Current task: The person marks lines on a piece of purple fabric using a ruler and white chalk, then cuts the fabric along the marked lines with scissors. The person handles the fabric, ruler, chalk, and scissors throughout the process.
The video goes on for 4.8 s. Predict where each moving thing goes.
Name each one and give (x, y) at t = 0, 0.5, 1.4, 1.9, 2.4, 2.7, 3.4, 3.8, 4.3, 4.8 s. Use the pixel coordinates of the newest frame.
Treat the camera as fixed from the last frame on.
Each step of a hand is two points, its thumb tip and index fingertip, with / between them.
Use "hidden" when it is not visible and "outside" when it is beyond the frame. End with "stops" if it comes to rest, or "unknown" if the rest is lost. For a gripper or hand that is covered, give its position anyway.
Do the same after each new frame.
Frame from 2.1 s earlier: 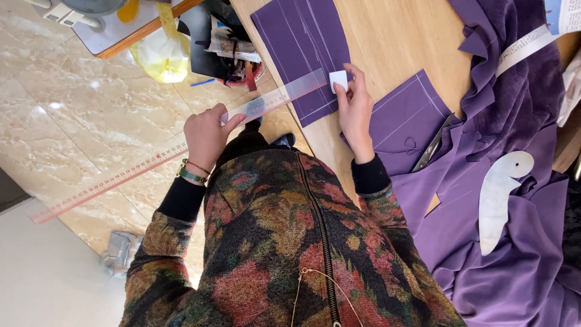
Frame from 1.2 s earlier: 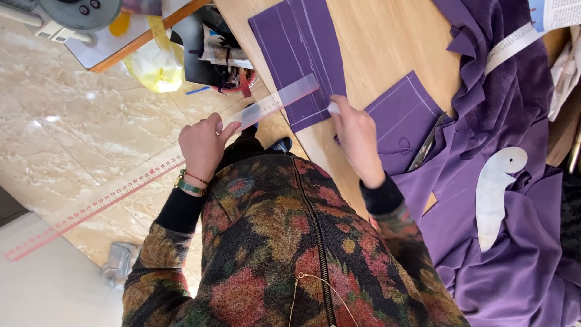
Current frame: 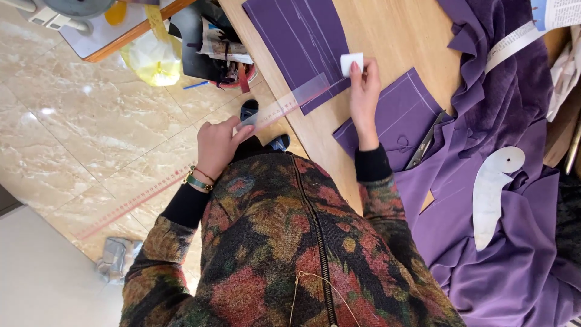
long clear ruler with red markings: (207, 153) (222, 158) (210, 154) (205, 156) (205, 156) (202, 161) (198, 165) (205, 149) (198, 129) (197, 135)
white square tailor's chalk: (351, 64) (349, 78) (349, 76) (348, 79) (343, 80) (338, 77) (338, 81) (361, 113) (344, 110) (343, 102)
left hand: (252, 128)/(237, 131) (263, 130)/(269, 108) (257, 128)/(264, 109) (259, 129)/(265, 110) (258, 128)/(262, 107) (259, 128)/(263, 108) (260, 128)/(264, 109) (251, 126)/(258, 108) (247, 104)/(256, 86) (248, 111)/(256, 94)
right hand: (356, 63)/(352, 68) (353, 75)/(349, 80) (353, 74)/(350, 78) (349, 78)/(350, 78) (345, 82)/(349, 67) (338, 78)/(338, 66) (336, 88)/(338, 75) (365, 115)/(364, 114) (341, 107)/(346, 103) (338, 104)/(350, 89)

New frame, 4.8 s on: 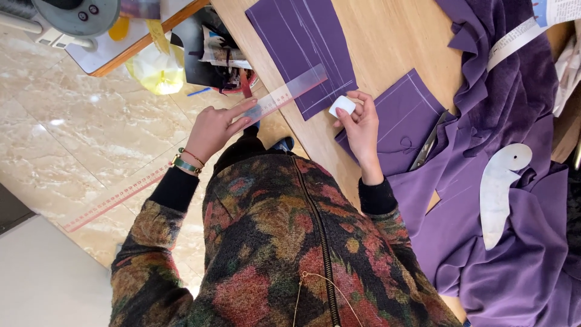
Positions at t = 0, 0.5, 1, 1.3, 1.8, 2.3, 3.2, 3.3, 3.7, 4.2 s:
long clear ruler with red markings: (200, 145) (200, 146) (188, 154) (184, 158) (188, 153) (181, 118) (179, 120) (176, 122) (165, 129) (162, 136)
white square tailor's chalk: (342, 107) (342, 87) (329, 66) (330, 71) (354, 91) (340, 88) (331, 80) (333, 79) (329, 61) (321, 53)
left hand: (249, 120)/(256, 102) (249, 118)/(254, 102) (249, 120)/(254, 102) (249, 120)/(254, 102) (248, 121)/(255, 103) (236, 96)/(243, 80) (236, 96)/(243, 81) (235, 99)/(244, 84) stops
right hand: (338, 109)/(349, 93) (341, 88)/(343, 84) (326, 68)/(328, 54) (327, 76)/(327, 64) (353, 93)/(359, 82) (341, 84)/(342, 88) (333, 77)/(333, 77) (336, 76)/(336, 74) (328, 65)/(332, 47) (321, 62)/(318, 45)

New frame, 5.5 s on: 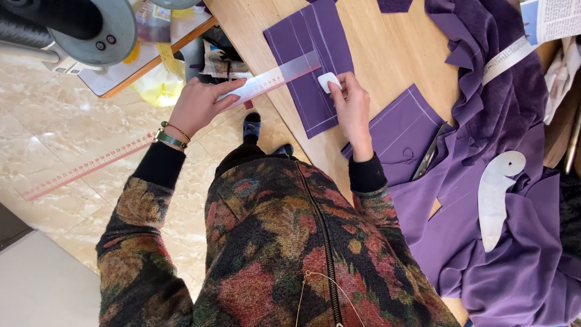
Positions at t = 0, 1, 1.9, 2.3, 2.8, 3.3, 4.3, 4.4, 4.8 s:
long clear ruler with red markings: (177, 120) (166, 129) (176, 110) (165, 94) (160, 92) (157, 96) (150, 92) (148, 93) (165, 93)
white square tailor's chalk: (329, 82) (324, 61) (341, 95) (341, 94) (341, 94) (326, 65) (312, 26) (322, 48) (324, 93)
left hand: (237, 96)/(245, 81) (240, 97)/(245, 80) (230, 86)/(238, 70) (226, 70)/(233, 54) (224, 67)/(229, 50) (225, 69)/(230, 52) (227, 70)/(229, 52) (229, 70)/(230, 51) (219, 63)/(228, 45)
right hand: (331, 82)/(333, 85) (328, 65)/(324, 54) (343, 95)/(345, 96) (345, 95)/(345, 97) (346, 94)/(346, 96) (331, 65)/(332, 69) (316, 33)/(313, 19) (325, 53)/(321, 37) (326, 94)/(329, 94)

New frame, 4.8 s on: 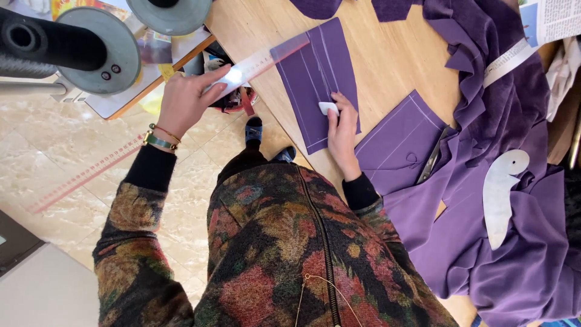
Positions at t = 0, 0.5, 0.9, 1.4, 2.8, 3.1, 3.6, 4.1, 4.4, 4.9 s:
long clear ruler with red markings: (172, 118) (163, 109) (162, 109) (160, 111) (201, 109) (253, 93) (240, 108) (203, 114) (214, 110) (271, 107)
white square tailor's chalk: (328, 108) (332, 109) (332, 109) (336, 95) (391, 135) (400, 140) (436, 139) (321, 156) (328, 156) (371, 190)
small chalk-lined purple fabric piece: (316, 84) (316, 84) (316, 84) (316, 84) (316, 84) (316, 84) (316, 84) (316, 84) (325, 88) (359, 128)
large purple garment with chalk marks: (409, 142) (409, 142) (409, 142) (409, 142) (409, 142) (409, 142) (435, 144) (455, 146) stops
dark metal scissors: (432, 161) (432, 161) (432, 161) (432, 161) (432, 161) (432, 161) (445, 174) (465, 177) stops
left hand: (222, 85)/(231, 67) (227, 78)/(230, 61) (225, 78)/(228, 60) (226, 79)/(227, 60) (222, 86)/(225, 64) (257, 54)/(266, 57) (201, 33)/(223, 17) (146, 56)/(168, 89) (146, 49)/(171, 82) (207, 53)/(217, 47)
right hand: (330, 109)/(332, 109) (337, 110)/(335, 109) (337, 109)/(335, 109) (340, 94)/(341, 99) (397, 134)/(397, 138) (410, 142)/(406, 144) (448, 141)/(443, 143) (332, 154)/(329, 143) (330, 155)/(328, 151) (382, 183)/(375, 186)

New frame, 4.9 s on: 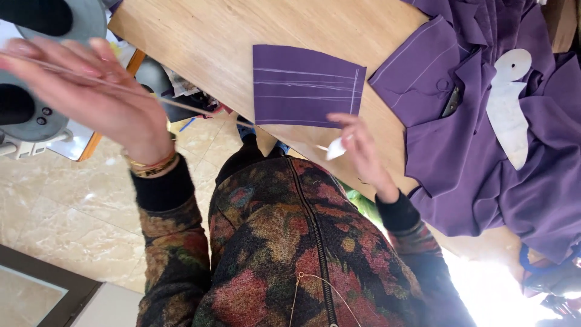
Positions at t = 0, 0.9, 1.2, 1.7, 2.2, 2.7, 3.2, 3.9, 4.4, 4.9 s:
long clear ruler with red markings: (150, 96) (218, 97) (214, 89) (211, 85) (208, 82) (208, 80) (208, 81) (203, 82) (203, 82) (204, 94)
white square tailor's chalk: (336, 149) (393, 87) (389, 83) (381, 80) (368, 86) (348, 85) (373, 88) (357, 87) (328, 83) (337, 82)
left hand: (18, 61)/(42, 51) (221, 92)/(218, 93) (228, 88)/(218, 86) (231, 85)/(223, 83) (231, 81)/(224, 77) (231, 81)/(226, 78) (231, 81)/(225, 77) (230, 82)/(225, 79) (230, 83)/(224, 80) (217, 89)/(209, 90)
right hand: (345, 138)/(340, 143) (401, 76)/(398, 84) (399, 74)/(397, 77) (380, 80)/(385, 78) (367, 87)/(370, 87) (350, 86)/(349, 86) (376, 89)/(377, 93) (357, 87)/(357, 87) (331, 87)/(332, 90) (339, 82)/(342, 83)

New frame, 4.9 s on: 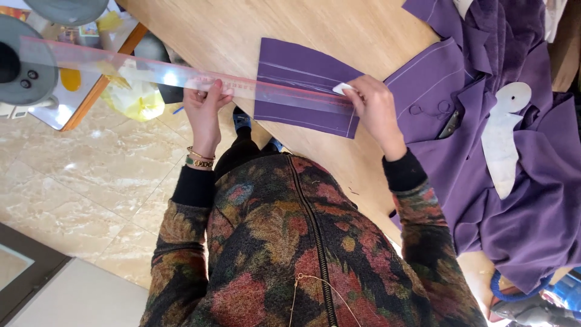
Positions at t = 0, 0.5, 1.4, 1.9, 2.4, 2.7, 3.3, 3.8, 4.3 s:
long clear ruler with red markings: (204, 82) (199, 73) (191, 72) (198, 76) (199, 76) (208, 89) (392, 84) (418, 100) (426, 99)
white square tailor's chalk: (342, 89) (338, 86) (268, 77) (302, 77) (239, 67) (269, 112) (387, 144) (394, 142) (399, 139)
small chalk-lined purple fabric piece: (310, 88) (310, 88) (310, 88) (310, 88) (310, 88) (310, 88) (314, 88) (310, 41) (311, 39)
left hand: (218, 79)/(210, 78) (216, 74)/(208, 74) (216, 75)/(210, 78) (215, 77)/(210, 81) (215, 78)/(210, 81) (218, 89)/(214, 90) (312, 108)/(323, 89) (314, 69)/(307, 41) (278, 40)/(282, 25)
right hand: (344, 89)/(346, 90) (339, 89)/(342, 88) (271, 78)/(272, 79) (303, 77)/(305, 78) (242, 71)/(245, 74) (269, 111)/(274, 112) (389, 144)/(385, 146) (400, 142)/(392, 147) (404, 140)/(397, 142)

